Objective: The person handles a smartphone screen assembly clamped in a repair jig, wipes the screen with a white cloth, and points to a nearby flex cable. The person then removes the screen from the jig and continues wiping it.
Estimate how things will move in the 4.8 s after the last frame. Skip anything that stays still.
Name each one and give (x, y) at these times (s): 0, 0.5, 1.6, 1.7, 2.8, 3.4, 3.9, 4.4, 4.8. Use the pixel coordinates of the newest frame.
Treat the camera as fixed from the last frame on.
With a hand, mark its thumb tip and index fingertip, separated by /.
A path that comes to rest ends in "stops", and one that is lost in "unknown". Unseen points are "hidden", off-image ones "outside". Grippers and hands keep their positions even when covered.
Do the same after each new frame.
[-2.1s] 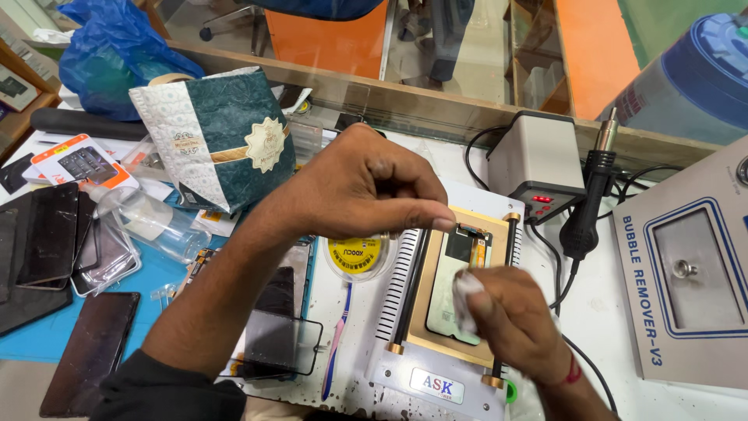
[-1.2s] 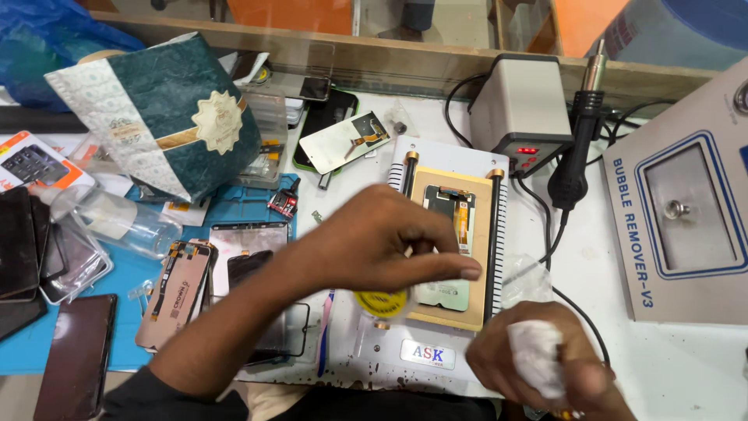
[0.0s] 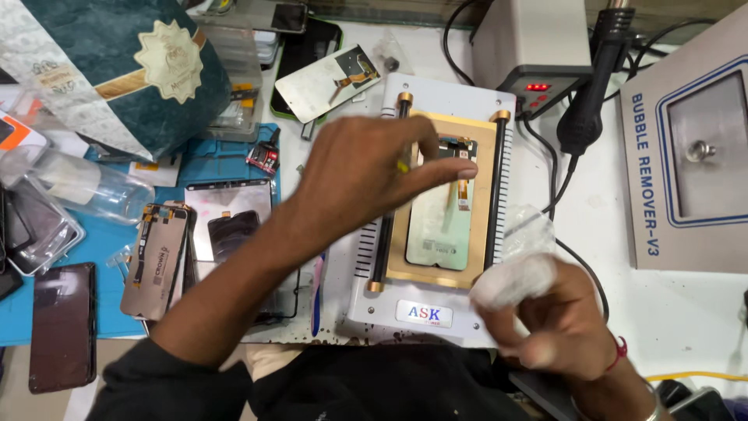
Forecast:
white cloth: (515, 281) (543, 312) (541, 157) (535, 156) (542, 172) (541, 174) (537, 175) stops
wire spool with yellow label: (402, 165) (318, 205) (329, 154) (325, 142) (322, 137) (322, 135) (322, 137) (320, 142) (314, 148)
left hand: (474, 179)/(431, 162) (387, 228)/(335, 208) (364, 140)/(350, 156) (358, 131)/(345, 142) (352, 134)/(340, 136) (349, 133)/(339, 134) (348, 137)/(338, 137) (350, 139)/(338, 141) (342, 145)/(332, 146)
right hand: (513, 345)/(476, 291) (497, 264)/(532, 271) (541, 148)/(532, 177) (528, 148)/(522, 177) (537, 170)/(531, 190) (535, 168)/(528, 200) (528, 172)/(521, 198) (519, 172)/(518, 194) (520, 173)/(521, 194)

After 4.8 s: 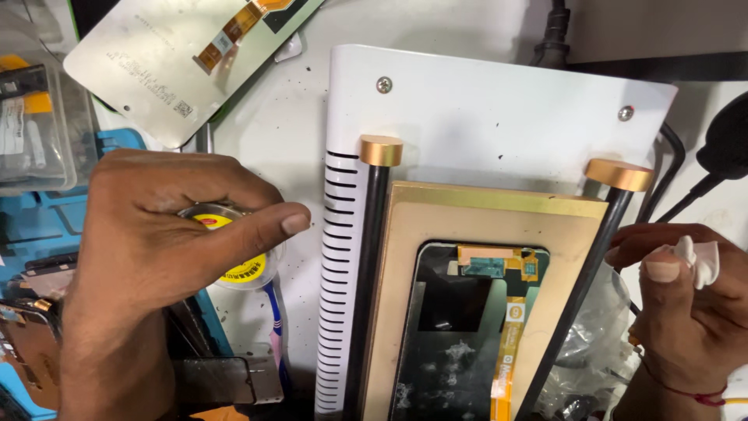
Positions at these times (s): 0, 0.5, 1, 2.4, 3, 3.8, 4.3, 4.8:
white cloth: (690, 260) (677, 276) (671, 273) (683, 292) (686, 286) (670, 294) (683, 306) (640, 279)
wire spool with yellow label: (231, 248) (235, 246) (232, 239) (251, 264) (245, 283) (243, 285) (279, 292) (207, 319)
left hand: (296, 214)/(277, 210) (292, 213)/(283, 206) (288, 200)/(277, 194) (313, 229)/(303, 237) (298, 253)/(293, 255) (301, 246)/(292, 258) (341, 259)/(330, 264) (246, 276)/(245, 275)
right hand: (667, 254)/(645, 271) (656, 261)/(640, 298) (653, 262)/(642, 296) (664, 274)/(636, 300) (670, 268)/(636, 292) (654, 276)/(636, 316) (667, 290)/(643, 322) (655, 312)/(641, 295)

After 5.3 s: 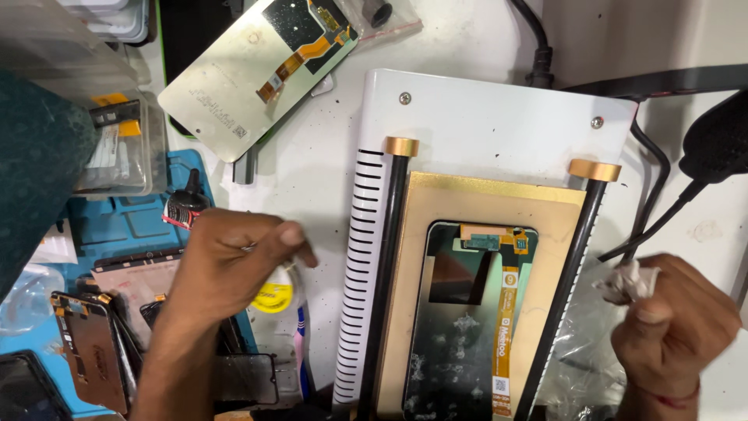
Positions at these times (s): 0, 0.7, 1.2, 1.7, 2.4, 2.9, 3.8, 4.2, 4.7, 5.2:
white cloth: (629, 282) (611, 281) (619, 270) (623, 278) (633, 286) (621, 288) (631, 285) (607, 273) (630, 293) (652, 321)
wire spool with yellow label: (272, 290) (269, 265) (268, 270) (285, 274) (284, 290) (278, 269) (293, 276) (262, 297) (276, 295) (309, 294)
left hand: (296, 233)/(305, 255) (278, 190)/(293, 195) (276, 192)/(293, 206) (303, 205)/(312, 210) (303, 221)/(314, 225) (298, 204)/(306, 207) (311, 212)/(319, 214) (270, 224)/(282, 230) (296, 230)/(307, 233) (334, 226)/(343, 234)
right hand: (654, 298)/(625, 302) (642, 318)/(600, 285) (644, 300)/(622, 288) (651, 301)/(618, 285) (654, 316)/(639, 311) (649, 315)/(613, 297) (658, 316)/(619, 300) (629, 313)/(612, 287) (659, 328)/(621, 302) (678, 344)/(649, 343)

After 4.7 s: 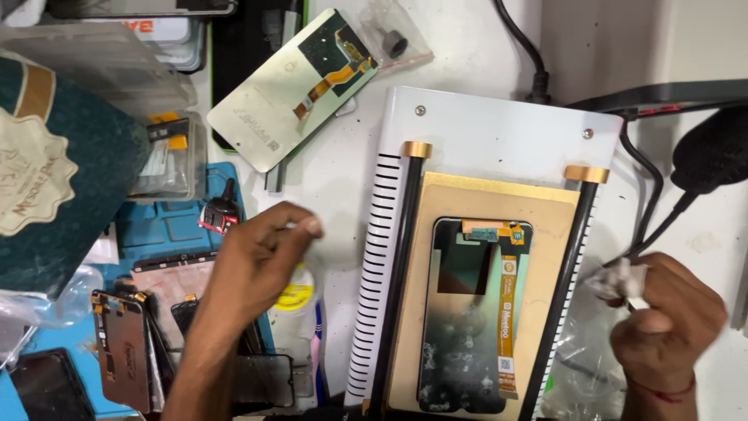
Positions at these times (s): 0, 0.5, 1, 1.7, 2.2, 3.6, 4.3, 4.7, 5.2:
white cloth: (621, 282) (644, 310) (597, 265) (597, 262) (642, 315) (608, 284) (606, 265) (652, 323) (615, 275)
wire spool with yellow label: (292, 288) (323, 285) (275, 301) (261, 329) (323, 287) (286, 297) (281, 332) (322, 305) (280, 336)
left hand: (312, 227)/(321, 232) (347, 222)/(354, 231) (287, 237)/(297, 243) (269, 261)/(282, 267) (342, 223)/(350, 234) (295, 228)/(305, 239) (291, 264)/(301, 273) (338, 237)/(347, 246) (287, 268)/(299, 279)
right hand: (644, 308)/(616, 296) (665, 325)/(645, 335) (624, 302)/(611, 290) (620, 306)/(605, 280) (673, 330)/(642, 335) (638, 305)/(638, 309) (629, 303)/(635, 296) (681, 342)/(676, 356) (635, 316)/(637, 299)

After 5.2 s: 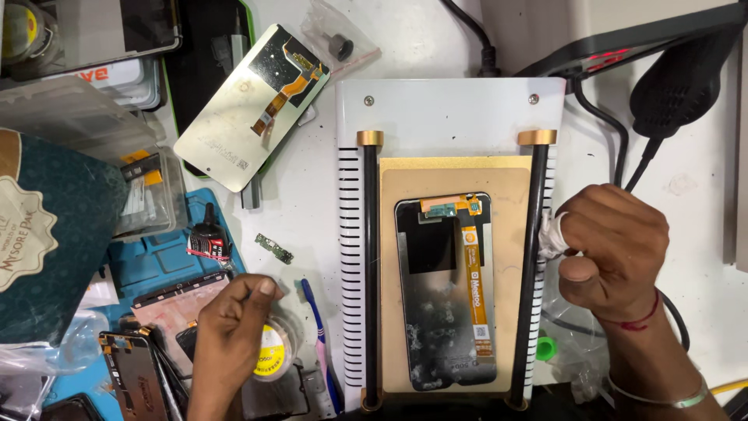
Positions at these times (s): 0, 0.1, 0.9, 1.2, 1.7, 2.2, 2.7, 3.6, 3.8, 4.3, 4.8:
phone screen assembly with orange flex cable: (446, 290) (446, 290) (446, 290) (446, 290) (446, 290) (446, 290) (446, 290) (446, 290) (446, 290) (454, 276) (453, 340)
white cloth: (554, 235) (551, 239) (595, 239) (569, 238) (570, 260) (563, 290) (561, 373) outside outside (542, 198) outside
wire spool with yellow label: (268, 350) (270, 343) (231, 361) (262, 377) (326, 411) (341, 411) (335, 414) outside outside outside outside
left hand: (266, 283)/(281, 292) (267, 280)/(282, 290) (207, 298)/(224, 304) (245, 312)/(265, 304) outside/(315, 312) outside/(328, 318) outside/(324, 313) outside/(319, 328) outside/(317, 332) outside/(318, 348) outside/(311, 347)
right hand: (567, 267)/(585, 256) (562, 268)/(586, 258) (634, 264)/(637, 264) (594, 249)/(603, 255) (563, 273)/(574, 273) (504, 354)/(560, 307) (523, 356)/(567, 398) (475, 420)/(536, 397) outside (456, 227)/(517, 214) (592, 306)/(687, 328)

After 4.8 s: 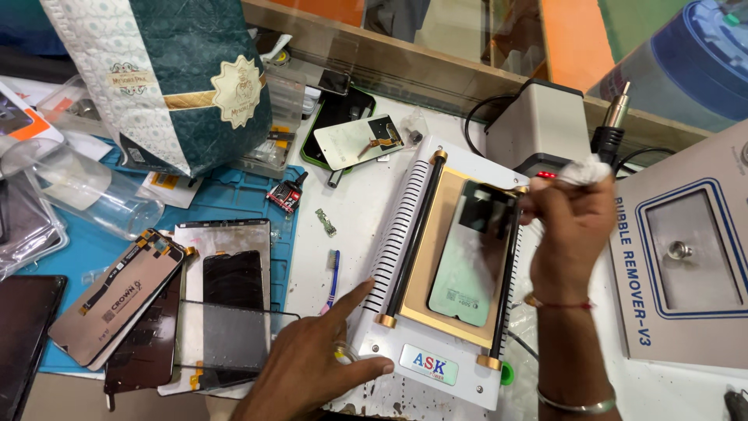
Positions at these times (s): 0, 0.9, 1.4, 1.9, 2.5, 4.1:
phone screen assembly with orange flex cable: (473, 253) (489, 296) (455, 325) (443, 325) (441, 315) (429, 309)
white cloth: (583, 173) (593, 321) outside (543, 409) (537, 409) (550, 414)
wire spool with yellow label: (341, 354) hidden hidden (348, 363) outside outside
left hand: (391, 366)/(367, 274) (470, 303)/(461, 289) (426, 331)/(432, 313) (392, 358)/(385, 339) (414, 409)/(417, 409) (371, 394)/(376, 372)
right hand: (540, 181)/(565, 177) (694, 338)/(675, 359) outside outside (498, 418)/outside (515, 387)/(524, 400)

